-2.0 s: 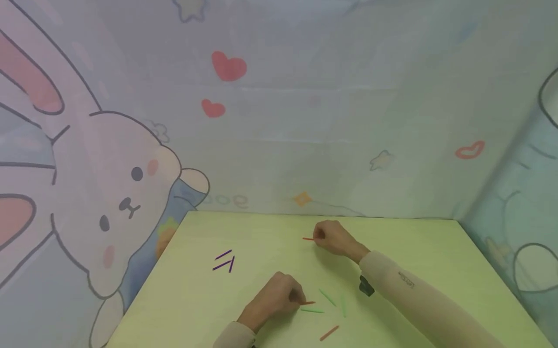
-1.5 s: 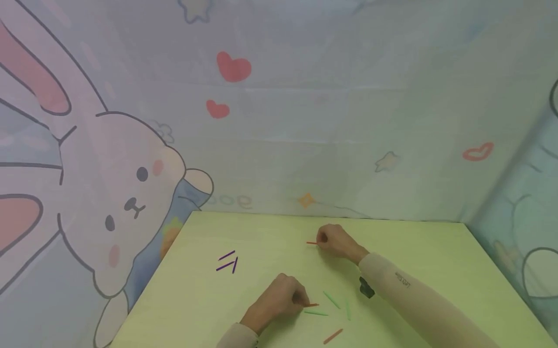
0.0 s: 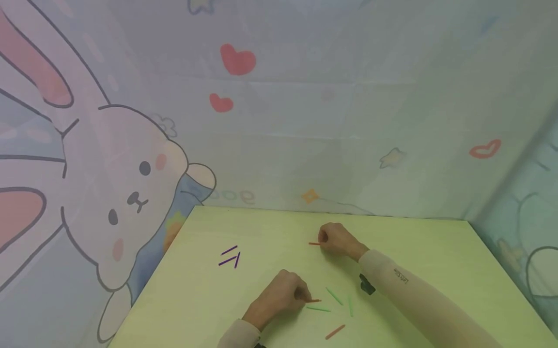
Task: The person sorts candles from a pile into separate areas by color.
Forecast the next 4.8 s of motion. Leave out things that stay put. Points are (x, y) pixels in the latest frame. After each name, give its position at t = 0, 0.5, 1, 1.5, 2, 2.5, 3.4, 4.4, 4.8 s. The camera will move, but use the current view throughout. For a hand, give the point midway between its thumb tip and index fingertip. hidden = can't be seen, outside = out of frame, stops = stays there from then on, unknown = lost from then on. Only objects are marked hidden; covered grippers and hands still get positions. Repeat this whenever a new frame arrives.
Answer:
red candle: (312, 301) (313, 301) (313, 301) (313, 300) (312, 300) (311, 286) (316, 257) (320, 241) (318, 243)
left hand: (303, 293) (304, 294) (304, 294) (304, 294) (304, 293) (304, 280) (309, 251) (314, 238) (314, 239)
right hand: (317, 238) (320, 236) (330, 274) (332, 314) (334, 318) stops

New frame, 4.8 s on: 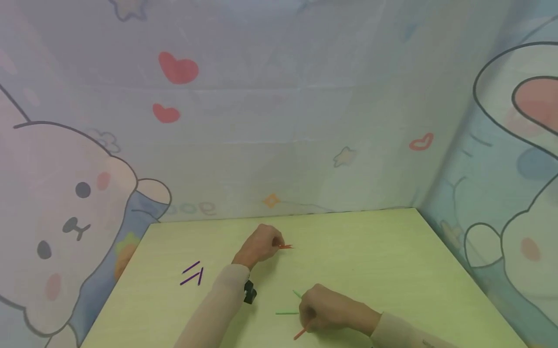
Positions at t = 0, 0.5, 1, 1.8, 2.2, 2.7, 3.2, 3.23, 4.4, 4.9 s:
red candle: (302, 333) (302, 332) (302, 332) (302, 333) (302, 332) (302, 333) (301, 332) (301, 333) (301, 264) (291, 246)
left hand: (279, 242) (279, 245) (279, 245) (279, 245) (279, 250) (281, 290) (282, 302) stops
right hand: (304, 320) (304, 319) (305, 319) (305, 320) (305, 318) (303, 319) (303, 318) (303, 319) (303, 261) (293, 243)

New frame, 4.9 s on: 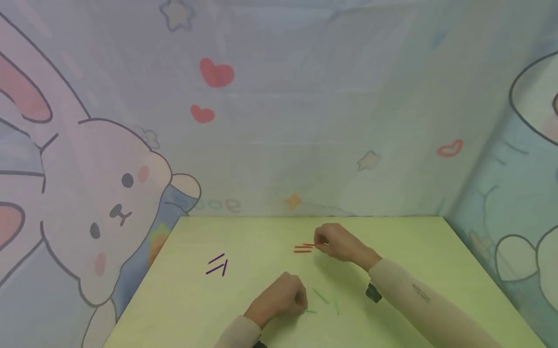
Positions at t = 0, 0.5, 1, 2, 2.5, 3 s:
right hand: (313, 242) (310, 237) (306, 236) (302, 242) (303, 241) (306, 240)

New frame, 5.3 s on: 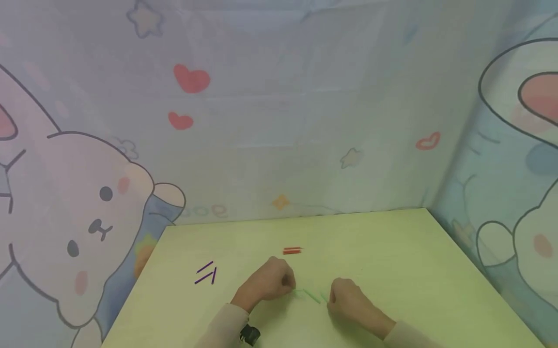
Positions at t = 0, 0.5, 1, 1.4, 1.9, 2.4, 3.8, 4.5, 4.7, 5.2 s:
green candle: (298, 291) (304, 268) (325, 251) (337, 250) (343, 250) (351, 251) (369, 260) (372, 259) (373, 261) (369, 264)
left hand: (290, 282) (291, 260) (315, 245) (327, 242) (332, 242) (341, 243) (359, 248) stops

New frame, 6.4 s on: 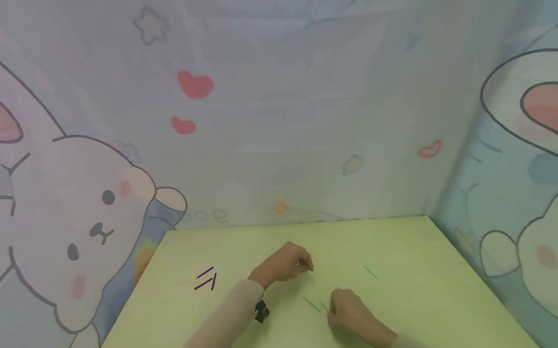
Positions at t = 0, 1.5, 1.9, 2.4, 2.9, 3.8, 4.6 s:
green candle: (325, 308) (328, 308) (333, 295) (340, 276) (348, 265) (364, 259) (374, 260)
left hand: (307, 262) (311, 295) stops
right hand: (328, 307) (333, 307) (339, 289) (344, 271) (351, 262) (363, 259) (373, 260)

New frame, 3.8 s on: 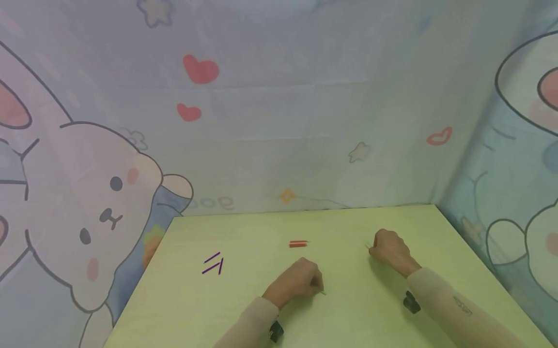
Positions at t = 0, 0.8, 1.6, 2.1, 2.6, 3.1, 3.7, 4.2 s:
green candle: (369, 247) (378, 249) (379, 252) stops
green candle: (322, 290) (322, 290) (322, 291) (322, 290) (322, 291) (322, 291) (330, 256) (345, 249)
left hand: (315, 282) (316, 282) (315, 282) (316, 283) (315, 282) (316, 282) (325, 249) (339, 245)
right hand: (368, 247) (377, 249) (379, 252) (355, 256) (336, 313) (332, 323) stops

